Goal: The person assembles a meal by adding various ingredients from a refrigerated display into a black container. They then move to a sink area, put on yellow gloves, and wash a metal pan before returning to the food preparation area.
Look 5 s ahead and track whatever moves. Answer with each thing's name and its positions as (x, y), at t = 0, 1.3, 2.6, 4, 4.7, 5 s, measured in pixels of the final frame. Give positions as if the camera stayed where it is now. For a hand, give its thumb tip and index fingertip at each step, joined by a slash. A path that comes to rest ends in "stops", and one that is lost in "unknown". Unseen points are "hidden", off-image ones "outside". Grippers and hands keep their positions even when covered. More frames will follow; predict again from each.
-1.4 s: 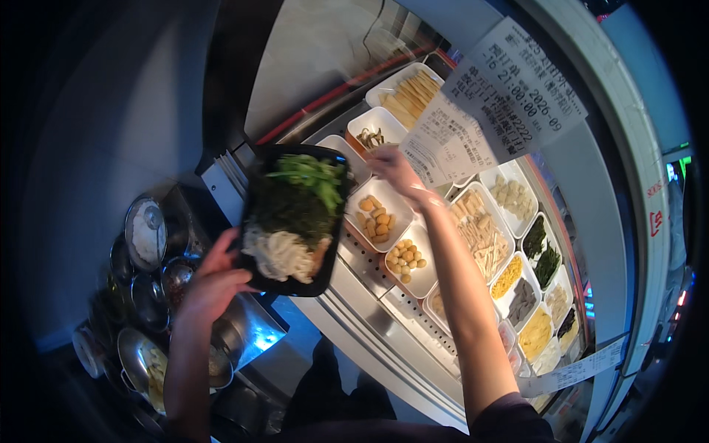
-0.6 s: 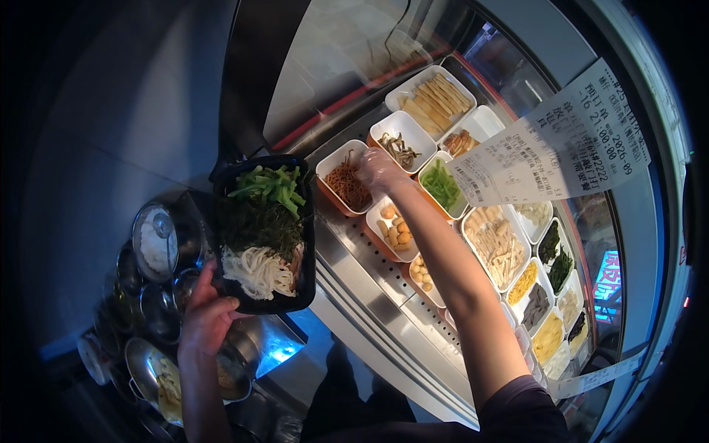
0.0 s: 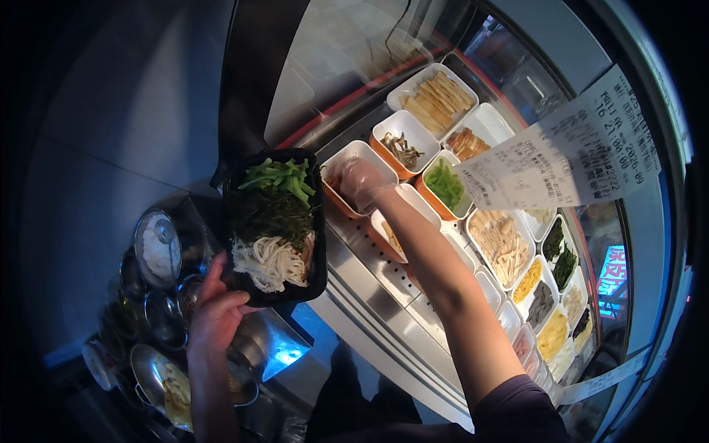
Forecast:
black food container: (274, 227) (289, 203) (289, 188) (289, 189) (317, 187) (319, 199)
first handful of orange shredded food: (341, 179) (347, 139) (281, 180) (279, 180) (300, 184) (307, 195)
second handful of orange shredded food: hidden (329, 213) (355, 178) (351, 151) (302, 175) (317, 191)
left hand: (244, 296)/(234, 247) (255, 271)/(245, 225) (253, 252)/(246, 208) (250, 253)/(244, 208) (274, 256)/(270, 208) (274, 270)/(270, 219)
right hand: (348, 183)/(344, 179) (358, 147)/(355, 121) (354, 176)/(358, 163) (350, 146)/(349, 136) (317, 170)/(311, 150) (333, 187)/(322, 172)

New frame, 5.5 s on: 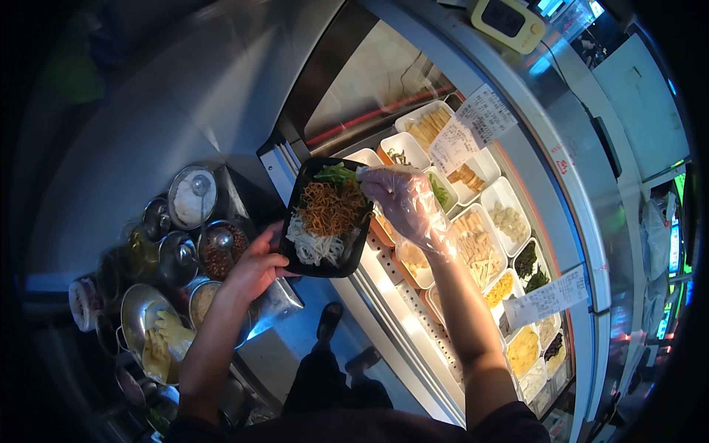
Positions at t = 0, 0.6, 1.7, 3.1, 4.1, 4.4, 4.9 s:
black food container: (327, 217) (298, 247) hidden hidden hidden hidden hidden
first handful of orange shredded food: (327, 208) (294, 240) hidden (671, 263) stops
second handful of orange shredded food: (337, 205) (308, 237) hidden (673, 278) stops
left hand: (285, 261)/(288, 221) (251, 299)/(252, 247) (584, 261)/(589, 194) (395, 306)/(393, 306) (347, 350)/(351, 338) (335, 350)/(337, 337) (258, 423)/(252, 413)
right hand: (371, 190)/(365, 179) (362, 244)/(359, 230) (561, 413)/(566, 407) (411, 380)/(410, 344) (461, 356)/(462, 356) (469, 361)/(476, 358) (306, 375)/(305, 366)

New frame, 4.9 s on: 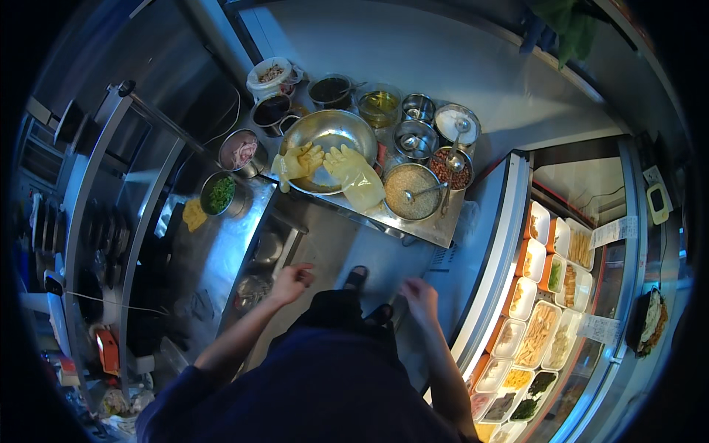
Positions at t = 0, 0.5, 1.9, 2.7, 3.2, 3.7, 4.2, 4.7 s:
left hand: (312, 279)/(315, 269) (272, 245)/(275, 236) (360, 203)/(357, 202) (341, 205)/(340, 201) (301, 188)/(303, 192) (288, 181)/(289, 184) (315, 188)/(321, 182) (325, 155)/(335, 152)
right hand: (405, 284)/(407, 279) (390, 212)/(395, 214) (370, 212)/(371, 206) (373, 148)/(368, 143) (365, 147)/(358, 152) (344, 162)/(341, 171) (334, 155)/(341, 158) (342, 143)/(345, 156)

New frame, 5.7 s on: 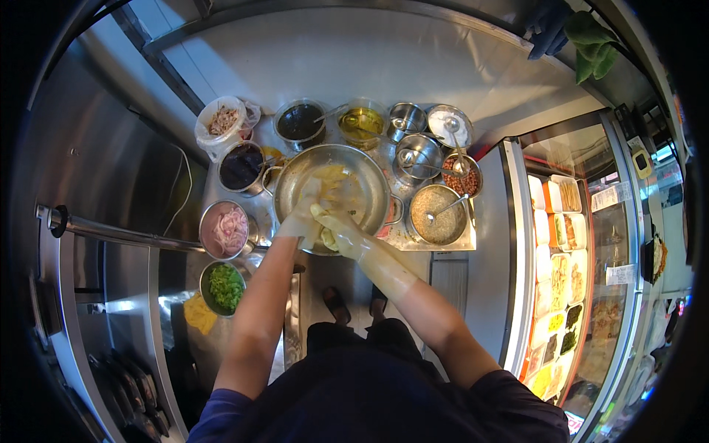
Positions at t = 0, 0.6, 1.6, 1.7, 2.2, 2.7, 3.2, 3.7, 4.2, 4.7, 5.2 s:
left hand: (321, 181)/(318, 169) (299, 167)/(291, 161) (294, 234)/(297, 246) (294, 232)/(297, 246) (290, 243)/(297, 243) (290, 243)/(296, 244) (295, 234)/(300, 240) stops
right hand: (315, 210)/(316, 225) (305, 204)/(307, 225) (304, 205)/(300, 208) (304, 217)/(300, 219) (330, 230)/(327, 237) (327, 224)/(323, 229) (343, 242)/(338, 246) (347, 251)/(344, 244) (366, 244)/(361, 245) (380, 224)/(368, 225) (378, 236)/(372, 241)

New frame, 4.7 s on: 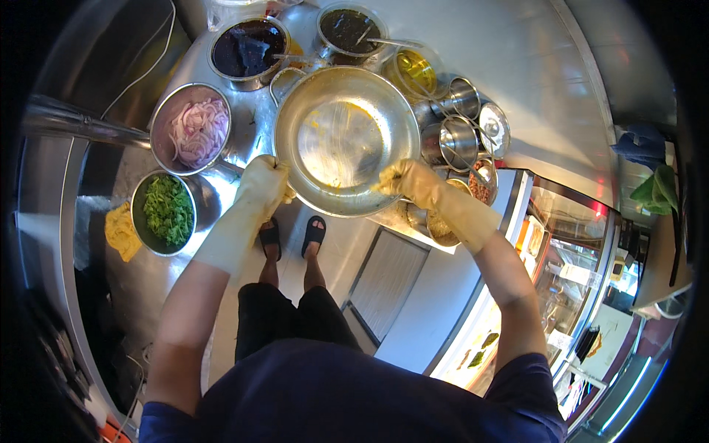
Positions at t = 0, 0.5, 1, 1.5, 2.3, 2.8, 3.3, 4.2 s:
left hand: (288, 161)/(289, 171) (282, 162)/(283, 171) (285, 161)/(285, 173) (289, 160)/(290, 177) (276, 164)/(277, 172) (270, 160)/(271, 176) (285, 195)/(291, 206) outside
right hand: (386, 194)/(375, 189) (376, 204)/(366, 206) (403, 169)/(399, 174) (398, 138)/(397, 126) (322, 198)/(317, 195) (350, 170)/(335, 157) (437, 164)/(427, 139) outside

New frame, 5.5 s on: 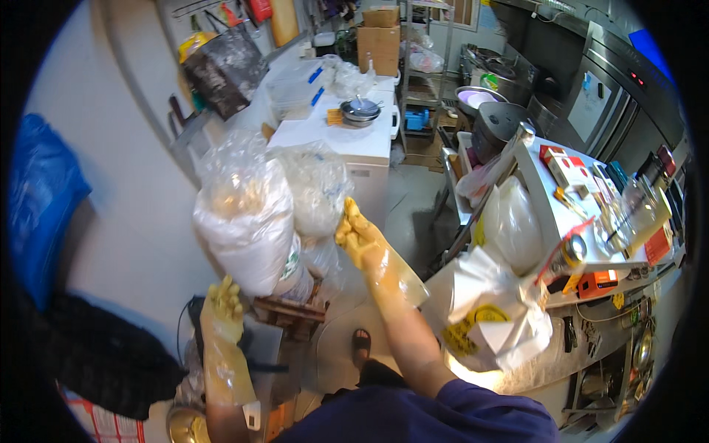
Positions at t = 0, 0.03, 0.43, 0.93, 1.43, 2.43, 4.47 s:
left hand: (215, 288)/(231, 280) (223, 268)/(240, 261) (321, 128)/(334, 127) (347, 78)/(356, 77) (321, 69)/(327, 69) (377, 56)/(385, 56) (451, 68)/(455, 70)
right hand: (353, 224)/(347, 211) (356, 216)/(350, 203) (403, 134)/(404, 127) (429, 104)/(429, 98) (434, 80)/(433, 74) (450, 87)/(451, 86) (493, 78)/(493, 79)

